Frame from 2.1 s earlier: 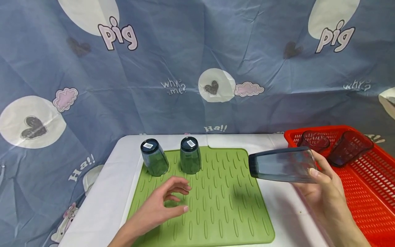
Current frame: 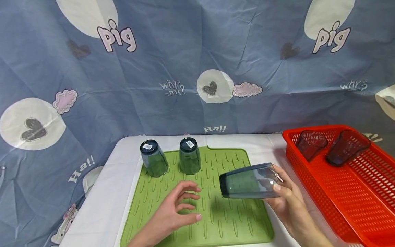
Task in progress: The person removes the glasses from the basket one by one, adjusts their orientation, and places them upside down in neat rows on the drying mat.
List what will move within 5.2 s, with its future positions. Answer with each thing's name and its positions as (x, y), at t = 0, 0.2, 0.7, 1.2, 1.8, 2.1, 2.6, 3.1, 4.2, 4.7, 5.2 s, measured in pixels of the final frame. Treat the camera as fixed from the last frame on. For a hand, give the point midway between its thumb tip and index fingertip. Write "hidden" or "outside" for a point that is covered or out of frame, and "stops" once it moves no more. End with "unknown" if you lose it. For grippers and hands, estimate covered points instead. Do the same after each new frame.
smoky blue drinking glass: (249, 182) (246, 184) (239, 189) (233, 195) (225, 202) (222, 205) (222, 205) (222, 205) (221, 203) (219, 200) (218, 198)
left hand: (196, 199) (196, 199) (198, 199) (199, 200) (203, 205) (203, 206) (203, 207) (203, 207) (200, 206) (198, 202) (196, 200)
right hand: (266, 176) (263, 177) (256, 182) (249, 186) (242, 194) (239, 195) (240, 195) (239, 195) (238, 195) (241, 190) (250, 182)

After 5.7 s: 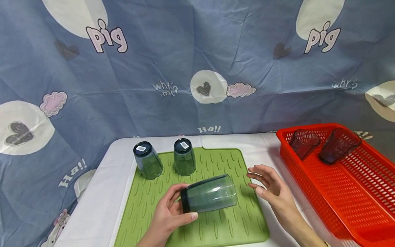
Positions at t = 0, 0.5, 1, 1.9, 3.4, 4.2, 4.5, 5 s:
smoky blue drinking glass: (209, 195) (202, 191) (201, 191) (200, 188) (210, 181) (216, 176) (217, 172) (221, 165)
left hand: (189, 199) (185, 196) (184, 195) (188, 187) (200, 172) (209, 167) (212, 163) (216, 156)

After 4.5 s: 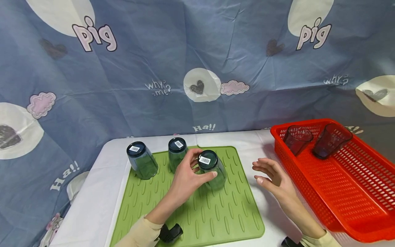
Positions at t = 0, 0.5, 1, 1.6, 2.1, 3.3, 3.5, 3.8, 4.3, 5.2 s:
smoky blue drinking glass: (212, 170) (216, 163) (218, 157) (219, 153) (221, 151) (225, 151) stops
left hand: (207, 162) (211, 155) (212, 146) (213, 143) (216, 142) (221, 142) stops

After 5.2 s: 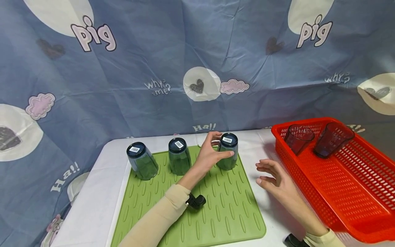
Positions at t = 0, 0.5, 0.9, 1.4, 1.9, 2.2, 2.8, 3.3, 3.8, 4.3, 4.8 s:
left hand: (223, 143) (220, 143) (217, 146) (213, 154) (210, 161) (203, 165) (193, 177) (191, 185) (189, 185) (191, 190) (189, 193)
right hand: (254, 170) (254, 170) (254, 171) (254, 172) (253, 172) (253, 173) (252, 173) (251, 173) (249, 176) (246, 180) (254, 183)

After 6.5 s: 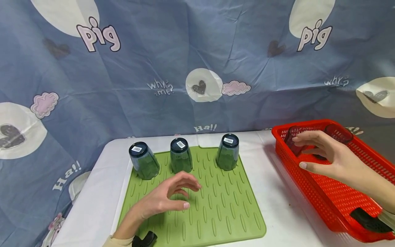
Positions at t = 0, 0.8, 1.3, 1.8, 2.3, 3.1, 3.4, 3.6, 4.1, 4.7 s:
right hand: (294, 151) (303, 137) (306, 133) (303, 132) (296, 132) (294, 134) stops

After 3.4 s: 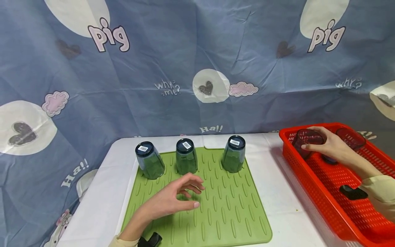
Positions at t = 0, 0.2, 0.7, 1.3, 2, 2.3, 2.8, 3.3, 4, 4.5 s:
smoky blue drinking glass: (307, 143) (307, 143) (307, 143) (307, 143) (309, 143) (313, 140) (319, 134) (323, 132) (323, 130) (319, 132)
left hand: (198, 193) (198, 192) (196, 190) (191, 187) stops
right hand: (302, 138) (302, 137) (302, 137) (301, 138) (304, 137) (308, 133) (320, 126) (328, 126) (336, 125) (336, 128)

